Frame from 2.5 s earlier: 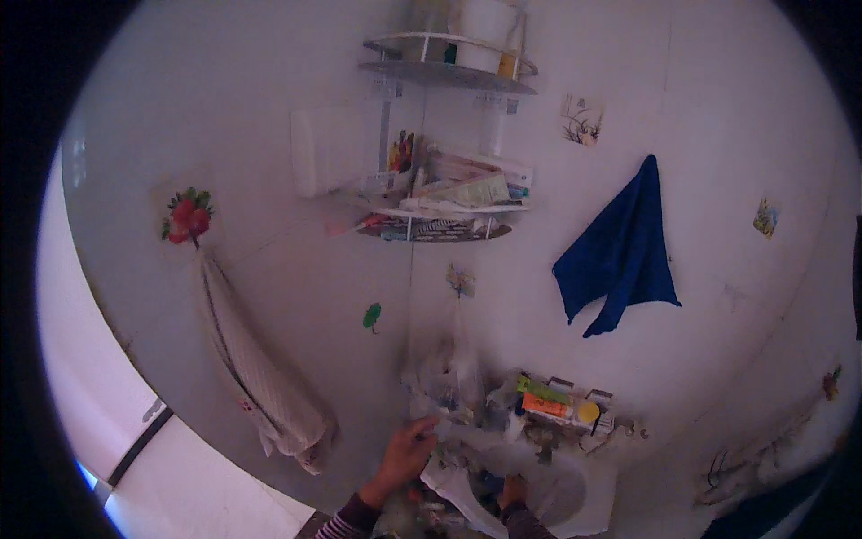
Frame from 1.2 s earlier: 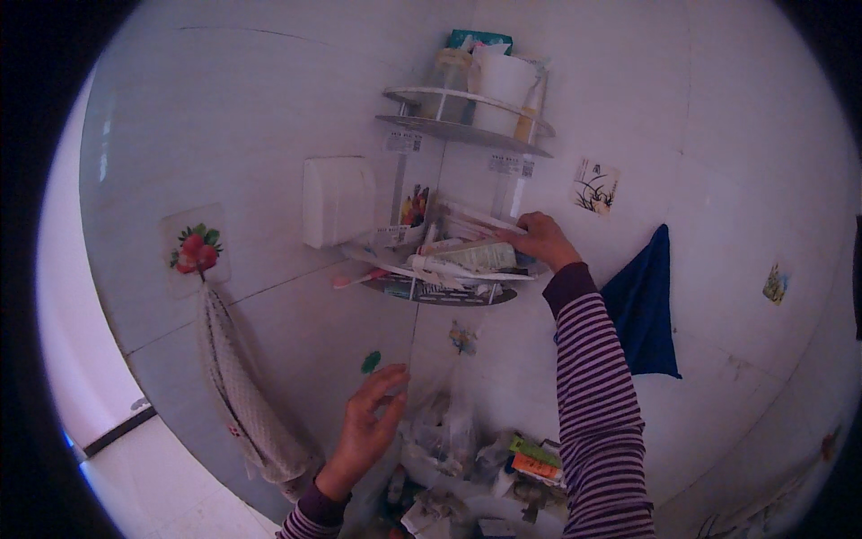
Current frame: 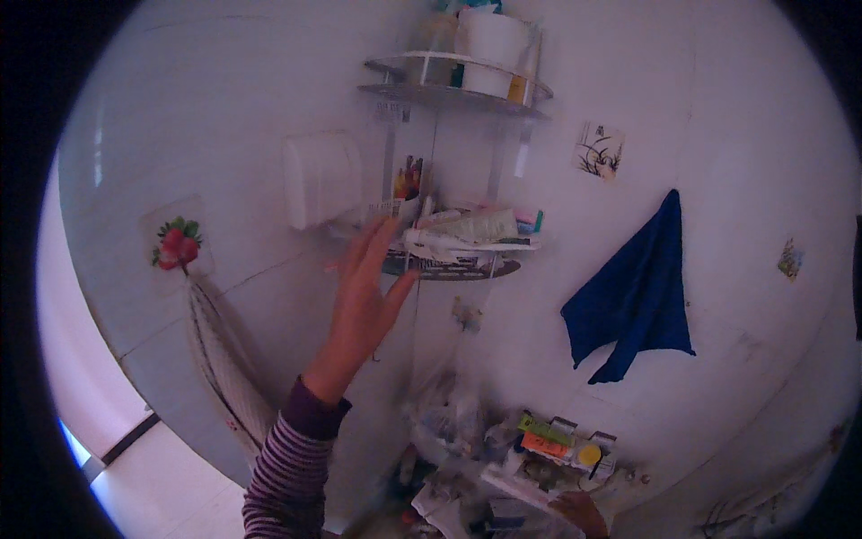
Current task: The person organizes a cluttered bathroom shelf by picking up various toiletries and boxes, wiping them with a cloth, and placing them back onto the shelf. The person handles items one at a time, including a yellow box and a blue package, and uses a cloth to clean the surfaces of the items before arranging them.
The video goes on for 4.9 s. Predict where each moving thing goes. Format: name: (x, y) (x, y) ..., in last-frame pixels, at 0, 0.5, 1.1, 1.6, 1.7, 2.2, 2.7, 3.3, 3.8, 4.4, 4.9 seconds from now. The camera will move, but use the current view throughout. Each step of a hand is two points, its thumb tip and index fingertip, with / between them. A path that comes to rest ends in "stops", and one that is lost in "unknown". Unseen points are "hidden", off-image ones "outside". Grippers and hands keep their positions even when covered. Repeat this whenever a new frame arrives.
long white toothpaste box: (525, 490) (519, 524) (531, 525) stops
white toothpaste tube with red and blue print: (408, 216) (405, 227) (394, 212) (390, 205) (388, 207) (379, 179) (361, 238) (344, 361) (309, 481) (313, 498) (392, 523)
left hand: (406, 274)/(396, 228) (394, 217)/(397, 207) (379, 193)/(384, 183) (374, 181)/(378, 171) (371, 178)/(376, 169) (357, 147)/(355, 141) (315, 217)/(318, 199) (306, 364)/(309, 312) (281, 473)/(274, 433) (279, 498)/(270, 465) (338, 517)/(346, 501)
right hand: (552, 505)/(554, 501) (533, 501)/(541, 495) (513, 351)/(534, 308) (502, 251)/(512, 235) (500, 249)/(508, 236) (491, 241)/(487, 218) (469, 246)/(463, 229) (447, 365)/(440, 354) (419, 466)/(400, 460) (402, 504)/(387, 482) (451, 533)/(449, 509)

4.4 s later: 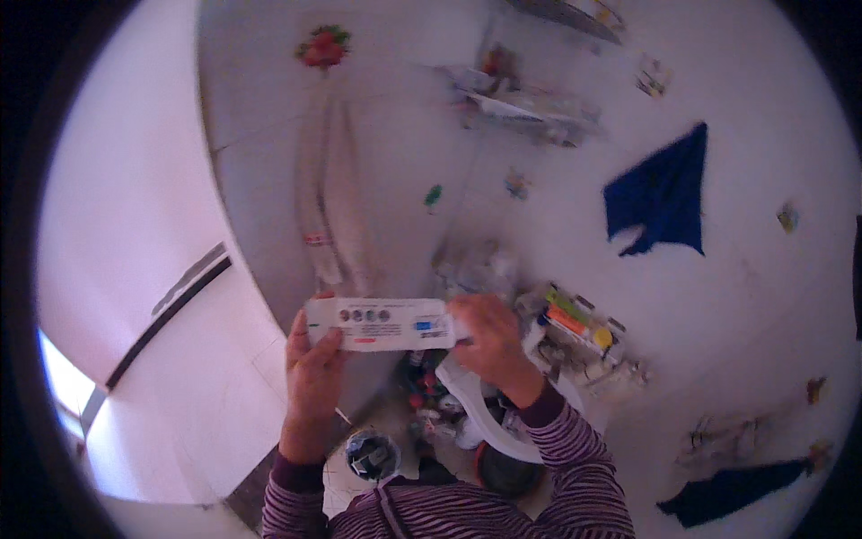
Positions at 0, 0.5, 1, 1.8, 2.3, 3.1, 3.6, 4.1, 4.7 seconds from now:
white toothpaste tube with red and blue print: (380, 325) (433, 369) (599, 318) (594, 320) (614, 285) stops
plain white tube: (510, 103) (510, 103) (510, 103) (510, 103) (510, 103) (576, 94) (569, 320) (531, 366) (521, 366)
left hand: (336, 334)/(329, 298) (382, 363)/(389, 347) (415, 350)/(423, 347) (441, 326)/(447, 326) (511, 135)/(517, 106) (512, 100)/(506, 85) (504, 92)/(507, 78) (523, 101)/(515, 83) (507, 115)/(499, 88)
right hand: (457, 339)/(453, 308) (482, 387)/(485, 360) (614, 346)/(622, 330) (603, 342)/(617, 330) (578, 139)/(583, 119) (628, 107)/(631, 108) (600, 341)/(599, 335) (543, 332)/(545, 329) (553, 107)/(567, 103)

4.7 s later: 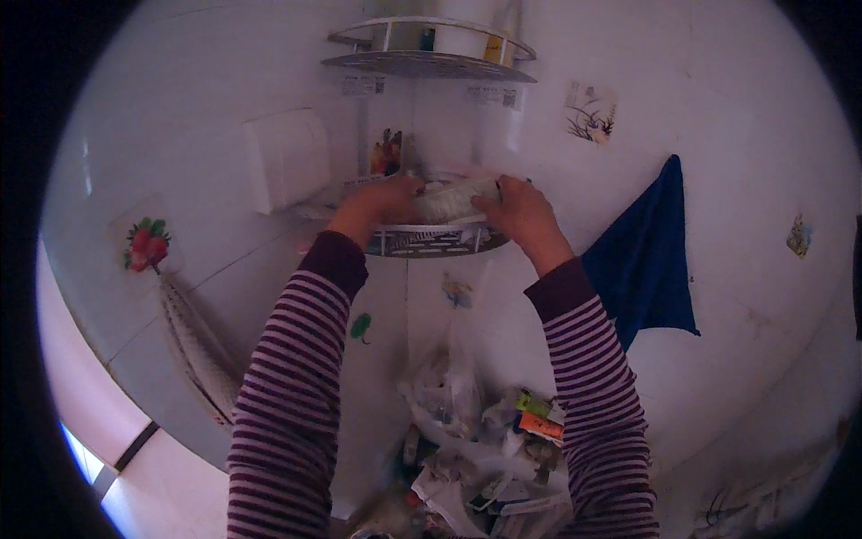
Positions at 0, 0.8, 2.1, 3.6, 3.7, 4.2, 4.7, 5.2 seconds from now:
pale yellow-green box: (455, 199) (547, 380) (503, 521) (503, 521) (503, 521) (503, 521) (503, 521) hidden
flat white packet with black stripes: (440, 238) (440, 238) (489, 214) (533, 354) (522, 427) (503, 509) hidden hidden
left hand: (428, 226)/(420, 192) (474, 378)/(495, 338) (471, 237)/(466, 193) (506, 371)/(515, 364) (493, 443)/(505, 435) (480, 481)/(494, 471) (446, 199)/(448, 172) (444, 224)/(444, 183)
right hand: (479, 202)/(499, 190) (578, 393)/(604, 358) (533, 217)/(527, 207) (608, 395)/(614, 395) (586, 457)/(588, 455) (542, 508)/(545, 502) (548, 226)/(545, 197) (520, 211)/(527, 171)

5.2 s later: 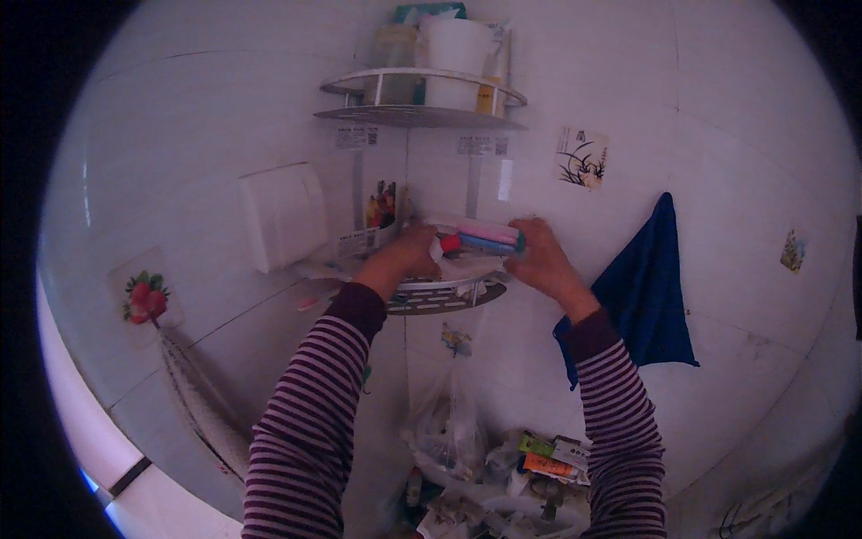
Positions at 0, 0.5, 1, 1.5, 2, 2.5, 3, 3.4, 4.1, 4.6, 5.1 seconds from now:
small white bottle with red cap: (436, 249) (429, 237) (428, 233) (405, 232) (412, 235) (409, 233) (403, 229) (406, 203) (569, 390) (497, 538) (482, 530)
long narrow white packet: hidden hidden hidden (438, 261) (440, 247) (438, 229) (437, 228) (447, 202) (618, 458) outside outside
left hand: (436, 275)/(434, 233) (430, 254)/(431, 225) (428, 254)/(430, 224) (410, 239)/(402, 196) (416, 273)/(423, 208) (418, 266)/(419, 207) (412, 252)/(414, 202) (419, 230)/(418, 177) (515, 417)/(584, 391) outside/(496, 527) outside/(481, 522)
right hand: (511, 259)/(516, 218) (501, 265)/(493, 240) (487, 259)/(494, 254) (465, 257)/(460, 246) (446, 239)/(447, 231) (442, 234)/(444, 223) (423, 252)/(424, 227) (427, 230)/(431, 205) (560, 422)/(579, 396) outside outside

